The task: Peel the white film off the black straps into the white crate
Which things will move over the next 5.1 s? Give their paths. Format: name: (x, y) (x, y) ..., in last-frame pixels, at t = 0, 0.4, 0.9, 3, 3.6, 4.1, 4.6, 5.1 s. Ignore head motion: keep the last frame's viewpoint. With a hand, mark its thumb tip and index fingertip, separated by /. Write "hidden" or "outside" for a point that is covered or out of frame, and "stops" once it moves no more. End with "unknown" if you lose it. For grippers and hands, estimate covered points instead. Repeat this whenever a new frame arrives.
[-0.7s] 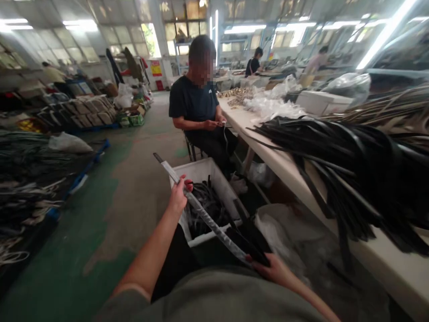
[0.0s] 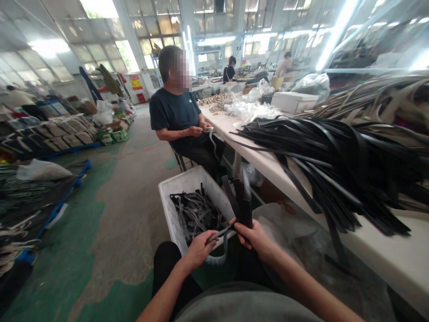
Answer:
bunch of black straps: (242, 206) (235, 218) (271, 213) hidden (299, 261) (290, 240) (296, 246) (284, 229)
translucent white film strip: (220, 249) (228, 237) (238, 262) hidden hidden hidden hidden hidden
left hand: (218, 241)/(220, 235) (234, 252)/(236, 244) (229, 259)/(230, 254) (220, 243)/(225, 253) (224, 278)/(223, 273) (222, 280)/(221, 274) (231, 268)/(231, 265) (270, 256)/(271, 246)
right hand: (233, 224)/(229, 224) (228, 246)/(234, 258) (254, 237)/(253, 239) unknown

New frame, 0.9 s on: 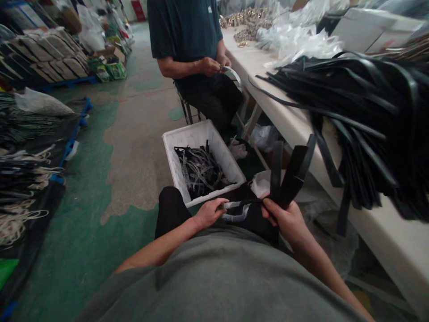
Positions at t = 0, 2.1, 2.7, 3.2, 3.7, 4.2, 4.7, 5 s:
bunch of black straps: (288, 179) hidden (295, 222) (288, 203) (295, 210) (297, 196) (260, 168) (254, 179)
translucent white film strip: hidden hidden hidden hidden hidden (273, 210) (237, 186) (229, 187)
left hand: (227, 209)/(228, 205) (221, 196)/(223, 204) (219, 220)/(218, 217) (217, 221)/(216, 217) (227, 215)/(227, 213) (272, 216)/(274, 208) (230, 180)/(231, 177) (222, 175)/(222, 174)

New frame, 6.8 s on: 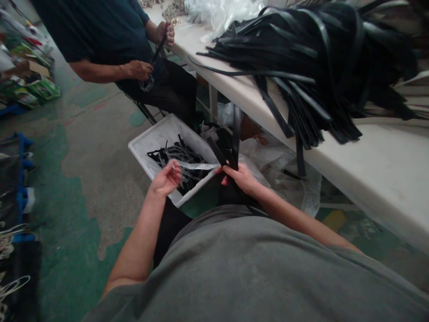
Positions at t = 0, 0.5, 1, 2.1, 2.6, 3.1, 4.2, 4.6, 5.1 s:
bunch of black straps: (229, 152) (216, 171) (202, 172) hidden hidden (206, 176) (214, 168) (239, 187) (218, 149)
translucent white film strip: (196, 165) (148, 178) (163, 180) (183, 169) (184, 169) (177, 178) (198, 182) (201, 185) (200, 196)
left hand: (172, 163)/(174, 164) (163, 168)/(164, 171) (172, 170)/(175, 172) (199, 155)/(199, 152) (194, 157)/(196, 156) (198, 171)/(194, 174) (207, 183)/(208, 182) (150, 158)/(155, 153) (190, 178)/(193, 175)
right hand: (221, 167)/(217, 172) (212, 186)/(216, 194) (203, 188)/(206, 194) unknown

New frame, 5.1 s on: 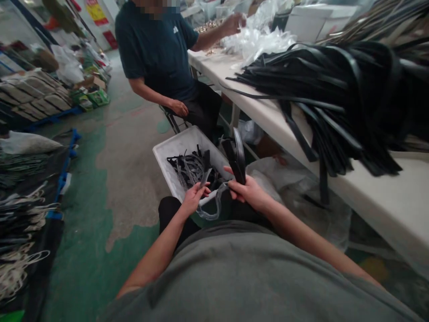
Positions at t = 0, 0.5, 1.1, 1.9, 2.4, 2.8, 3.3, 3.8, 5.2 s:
bunch of black straps: (237, 163) (227, 176) (287, 174) (269, 196) (294, 195) (280, 177) (285, 147) (231, 179) (212, 167)
translucent white film strip: (213, 206) (220, 206) (227, 214) hidden hidden hidden hidden hidden hidden
translucent white film strip: hidden hidden hidden hidden hidden hidden (266, 178) (220, 188) (217, 195)
left hand: (206, 187)/(209, 185) (222, 209)/(224, 195) (220, 214)/(220, 215) (193, 194)/(191, 192) (203, 208)/(202, 206) (221, 214)/(227, 217) (242, 206)/(253, 208) (214, 176)/(215, 178) (223, 195)/(222, 191)
right hand: (227, 182)/(225, 169) (217, 197)/(220, 201) (263, 191)/(262, 192) (277, 206)/(275, 207) (293, 204)/(295, 207) (279, 191)/(276, 195) (267, 173)/(259, 179) (229, 198)/(238, 207) (215, 185)/(217, 186)

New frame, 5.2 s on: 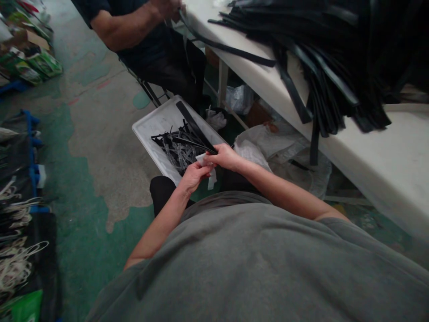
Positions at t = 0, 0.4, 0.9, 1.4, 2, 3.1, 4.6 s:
bunch of black straps: (200, 139) (197, 138) (195, 138) (219, 151) (213, 159) (206, 152) (205, 153)
translucent white film strip: (208, 168) (209, 167) (208, 167) (189, 161) (183, 165) (186, 162) (194, 161)
left hand: (214, 167)/(213, 163) (216, 172)/(214, 166) (218, 176)/(216, 177) (183, 148)/(184, 155) (183, 151)/(183, 158) (193, 156)/(194, 158) (202, 161)/(202, 162)
right hand: (205, 158)/(207, 159) (204, 156)/(206, 158) (202, 154)/(205, 157) (221, 152)/(215, 169) (212, 167)/(211, 177) (204, 166)/(208, 168) (203, 167)/(205, 168)

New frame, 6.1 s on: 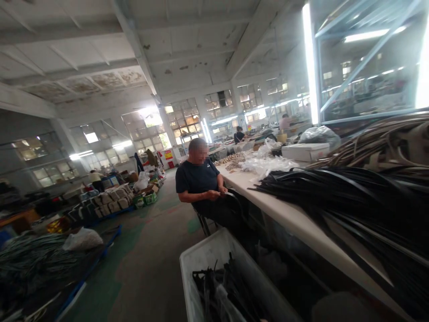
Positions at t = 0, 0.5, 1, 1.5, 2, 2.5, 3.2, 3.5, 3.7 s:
bunch of black straps: hidden hidden hidden outside outside outside outside (303, 310) outside

